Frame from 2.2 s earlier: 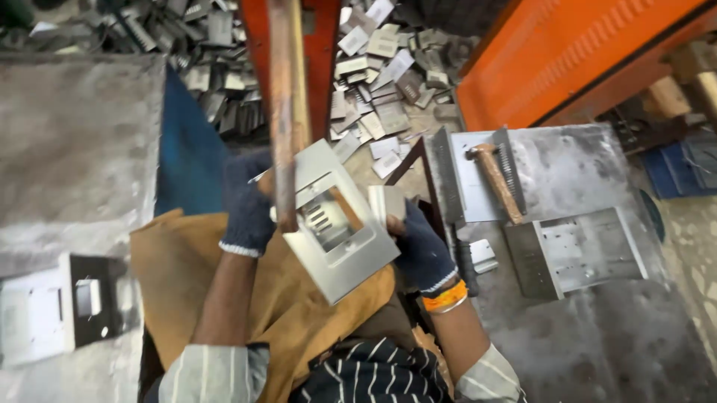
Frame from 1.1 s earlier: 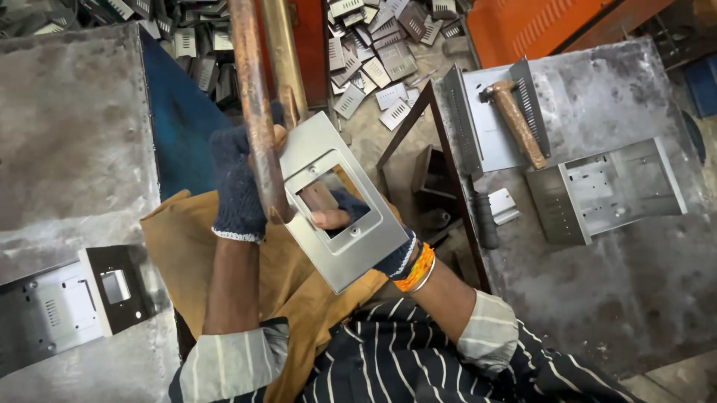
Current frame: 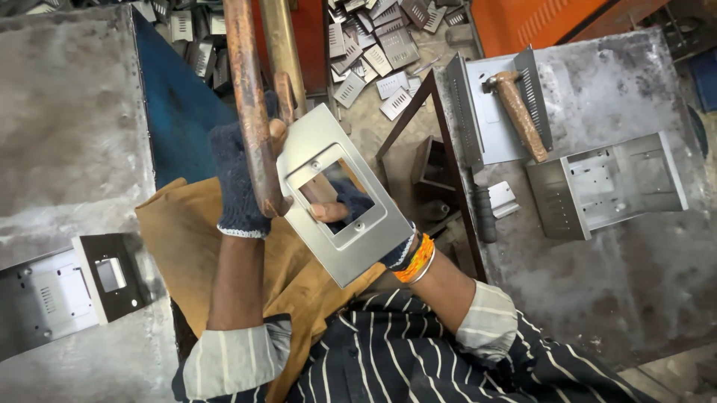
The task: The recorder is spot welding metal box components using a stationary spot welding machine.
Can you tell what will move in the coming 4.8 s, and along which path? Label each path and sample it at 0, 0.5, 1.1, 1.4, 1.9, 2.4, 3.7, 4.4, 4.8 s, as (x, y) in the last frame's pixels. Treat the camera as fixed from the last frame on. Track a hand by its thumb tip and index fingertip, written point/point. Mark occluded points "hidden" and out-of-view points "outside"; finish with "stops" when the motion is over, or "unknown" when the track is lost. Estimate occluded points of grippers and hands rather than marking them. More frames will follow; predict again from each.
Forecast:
grey metal box with rectangular window: (342, 197) (342, 197) (344, 201) (344, 185) (305, 155) (287, 147) (278, 160) (284, 162) (298, 163)
left hand: (284, 126)/(277, 151) (279, 130)/(277, 146) (283, 150)/(274, 146) (282, 129)/(276, 127) (237, 161)/(193, 125) (316, 217)/(289, 147) (314, 222)/(306, 177) (290, 214)/(202, 134) (264, 215)/(211, 146)
right hand: (316, 210)/(304, 189) (316, 210)/(310, 197) (321, 210)/(311, 199) (368, 183)/(344, 173) (362, 141)/(347, 138) (342, 130)/(330, 126) (334, 133)/(320, 130) (342, 135)/(329, 132) (362, 127)/(342, 124)

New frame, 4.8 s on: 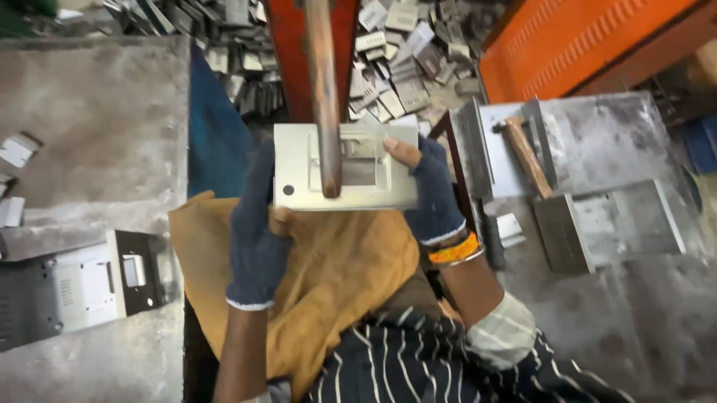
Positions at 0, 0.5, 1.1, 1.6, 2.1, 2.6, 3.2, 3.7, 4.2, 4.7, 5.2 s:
grey metal box with rectangular window: (345, 168) (332, 271) (37, 278) (70, 278) (80, 272) stops
grey metal box with rectangular window: (608, 226) (608, 226) (608, 226) (608, 226) (608, 226) (608, 226) (608, 226) (653, 220) (452, 266) (347, 278) (353, 169)
tan cloth: (305, 285) (305, 285) (305, 285) (287, 275) (302, 267) (295, 273) (314, 286) stops
left hand: (308, 213)/(266, 152) (283, 241)/(286, 261) (7, 293)/(19, 296) (160, 255)/(145, 275) (252, 228)/(247, 224) (248, 237)/(249, 234) (300, 231)/(298, 227) (386, 246)/(388, 248) (300, 250)/(348, 245) (241, 247)/(274, 241) (259, 114)/(280, 124)
right hand: (395, 145)/(376, 143) (365, 263)/(360, 253) (347, 270)/(334, 242) (408, 242)/(400, 231) (465, 308)/(457, 286) (431, 316)/(431, 292) (535, 283)/(540, 257) (587, 240)/(606, 235) (569, 261)/(557, 230) (474, 214)/(428, 194) (411, 139)/(396, 141)

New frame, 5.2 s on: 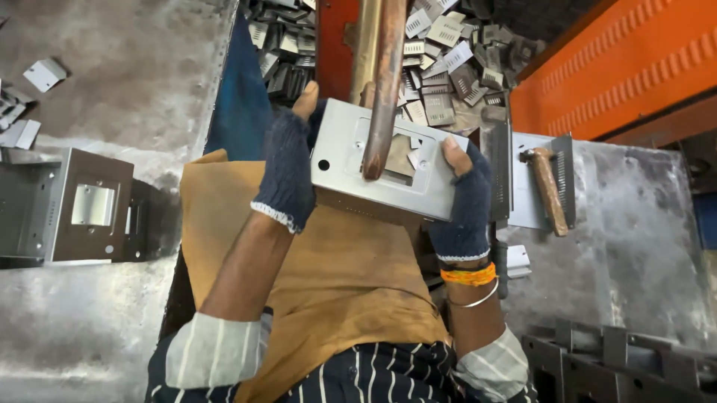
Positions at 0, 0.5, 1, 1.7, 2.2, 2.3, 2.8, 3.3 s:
grey metal box with rectangular window: (387, 162) (391, 178) (393, 181) (372, 184) (380, 179) (382, 180) (379, 177) (370, 194)
small bent metal bracket: (518, 261) (518, 261) (517, 253) (479, 216) (440, 178) (428, 171) (376, 175) (366, 191)
left hand: (305, 88)/(323, 103) (316, 84)/(349, 95) (360, 113)/(363, 112) (333, 132)/(330, 113) (346, 116)/(349, 122) (353, 116)/(354, 123) (352, 110)/(344, 131) (345, 109)/(356, 120)
right hand: (451, 145)/(434, 144) (443, 210)/(433, 199) (526, 253)/(538, 240) (545, 236)/(558, 236) (441, 192)/(457, 155) (437, 185)/(435, 154) (401, 181)/(386, 175) (392, 192)/(378, 178)

